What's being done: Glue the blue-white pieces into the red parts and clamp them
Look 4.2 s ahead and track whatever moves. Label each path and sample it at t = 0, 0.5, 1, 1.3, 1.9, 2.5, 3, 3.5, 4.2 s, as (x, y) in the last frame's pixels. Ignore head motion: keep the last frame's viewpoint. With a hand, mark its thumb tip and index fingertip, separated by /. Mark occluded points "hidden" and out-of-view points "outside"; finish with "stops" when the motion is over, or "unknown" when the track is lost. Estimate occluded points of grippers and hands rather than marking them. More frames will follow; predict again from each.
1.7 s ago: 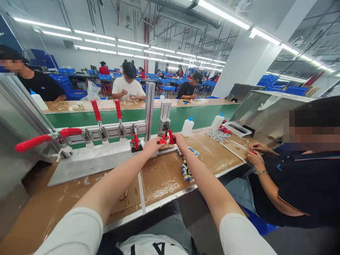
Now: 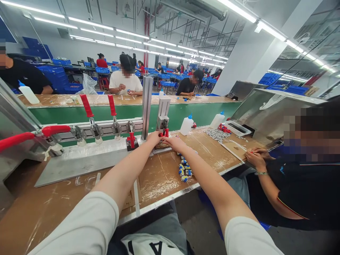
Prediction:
left hand: (165, 138)/(162, 135) (153, 148)/(153, 147) (164, 143)/(161, 137) (164, 139)/(162, 135) (166, 140)/(163, 135) (165, 138)/(163, 134) (166, 139)/(163, 135) (165, 141)/(163, 133) (89, 197)/(91, 186)
right hand: (164, 143)/(162, 142) (171, 132)/(171, 136) (167, 135)/(172, 138) (171, 133)/(174, 137) (169, 135)/(170, 138) (170, 129)/(169, 138) (169, 134)/(168, 141) (165, 139)/(169, 137) (113, 192)/(123, 194)

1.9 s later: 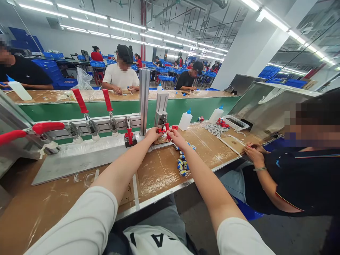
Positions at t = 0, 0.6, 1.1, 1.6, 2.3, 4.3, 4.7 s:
red plastic part: hidden hidden hidden hidden (84, 189) (109, 170) (102, 164)
thin glue stick: hidden hidden hidden hidden (114, 190) (114, 172) hidden
left hand: (164, 135)/(161, 131) (164, 134)/(161, 130) (164, 135)/(161, 131) (163, 137)/(161, 129) (87, 193)/(89, 183) (113, 162)/(114, 168) (103, 160)/(109, 159)
right hand: (167, 131)/(168, 133) (168, 125)/(167, 134) (166, 130)/(166, 137) (163, 134)/(167, 133) (111, 189)/(122, 190) (117, 167)/(127, 173) (135, 170)/(141, 171)

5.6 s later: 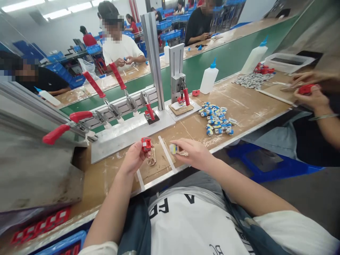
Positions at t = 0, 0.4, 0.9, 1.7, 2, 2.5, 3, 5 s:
red plastic part: (146, 145) (150, 146) (155, 140) (146, 117) (146, 114) (148, 114) (147, 114) (147, 117)
blue-white piece: (174, 149) (161, 145) (160, 141) hidden hidden hidden hidden hidden
small red toggle clamp lever: (150, 113) (150, 113) (150, 113) (149, 108) (148, 105) (149, 104) (150, 105) (150, 114)
left hand: (142, 141)/(149, 142) (153, 152)/(146, 143) (158, 146)/(156, 136) (154, 119)/(151, 116) (151, 116)/(147, 113) (152, 115)/(149, 114) (153, 114)/(151, 113) unknown
right hand: (175, 153)/(169, 144) (157, 151)/(155, 150) (160, 139)/(157, 144) (150, 108)/(154, 111) (149, 104)/(154, 108) (146, 96)/(145, 100) (144, 99)/(146, 102) (189, 96)/(191, 100)

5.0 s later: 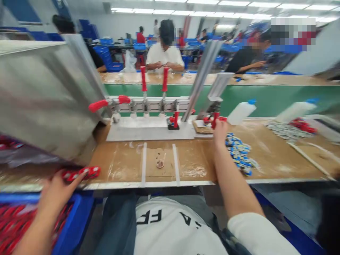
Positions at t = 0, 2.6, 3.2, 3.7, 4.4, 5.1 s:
small bunch of blue-white pieces: hidden (88, 169) (93, 165) (93, 164) (127, 151) (152, 141)
right hand: (220, 118)/(219, 123) (203, 122)/(217, 120) unknown

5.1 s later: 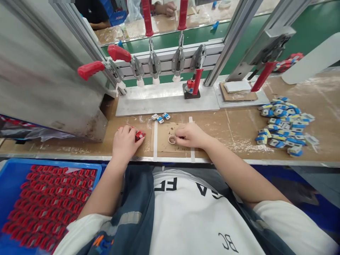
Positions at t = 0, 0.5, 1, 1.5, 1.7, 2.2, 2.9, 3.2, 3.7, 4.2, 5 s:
red plastic part: (140, 135) (167, 121) (170, 124) (171, 123) (171, 123) (172, 123) (161, 113) (166, 98) (177, 105) (176, 113) (179, 117)
blue-white piece: hidden hidden hidden hidden hidden hidden hidden (272, 135) (235, 130) (208, 106) (196, 117)
thin glue stick: (174, 137) (175, 134) (179, 120) (180, 120) (180, 121) (179, 122) hidden hidden hidden hidden hidden
left hand: (142, 137)/(137, 136) (172, 126)/(169, 118) (174, 130)/(173, 123) (173, 130)/(173, 122) (173, 129)/(173, 120) (173, 130)/(173, 121) (164, 117)/(158, 104) (171, 104)/(160, 91) (177, 111)/(177, 99) (173, 110)/(184, 107) (180, 119)/(184, 111)
right hand: (174, 138)/(186, 141) (176, 134)/(187, 137) (182, 114)/(191, 123) (183, 116)/(192, 123) (182, 116)/(192, 123) (181, 116)/(189, 124) (208, 115)/(209, 118) (268, 134)/(273, 134) (229, 135)/(234, 130) (200, 113)/(202, 102) (189, 115)/(189, 100)

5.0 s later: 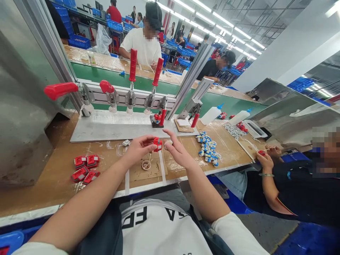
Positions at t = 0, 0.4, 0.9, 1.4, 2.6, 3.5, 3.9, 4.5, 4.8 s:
red plastic part: (157, 145) (159, 145) (185, 136) (189, 128) (185, 118) (189, 121) stops
red plastic part: hidden hidden hidden hidden hidden hidden hidden (93, 159) (111, 147)
blue-white piece: (168, 144) (164, 146) (184, 141) (188, 133) hidden hidden hidden hidden hidden
red press clamp lever: (195, 120) (195, 120) (195, 120) (196, 119) (208, 113) (196, 120) stops
left hand: (158, 146)/(158, 139) (161, 150)/(161, 142) (189, 152)/(187, 132) (194, 139)/(191, 129) (188, 121)/(186, 117) (159, 130)/(157, 127) (120, 152)/(121, 143) (97, 166)/(98, 157) (116, 154)/(117, 142)
right hand: (164, 143)/(161, 131) (159, 151)/(156, 135) (192, 135)/(176, 129) (199, 129)/(197, 124) (213, 114)/(205, 115) (183, 131)/(182, 132) (148, 159)/(156, 162) (145, 161)/(150, 164) (144, 164)/(152, 167)

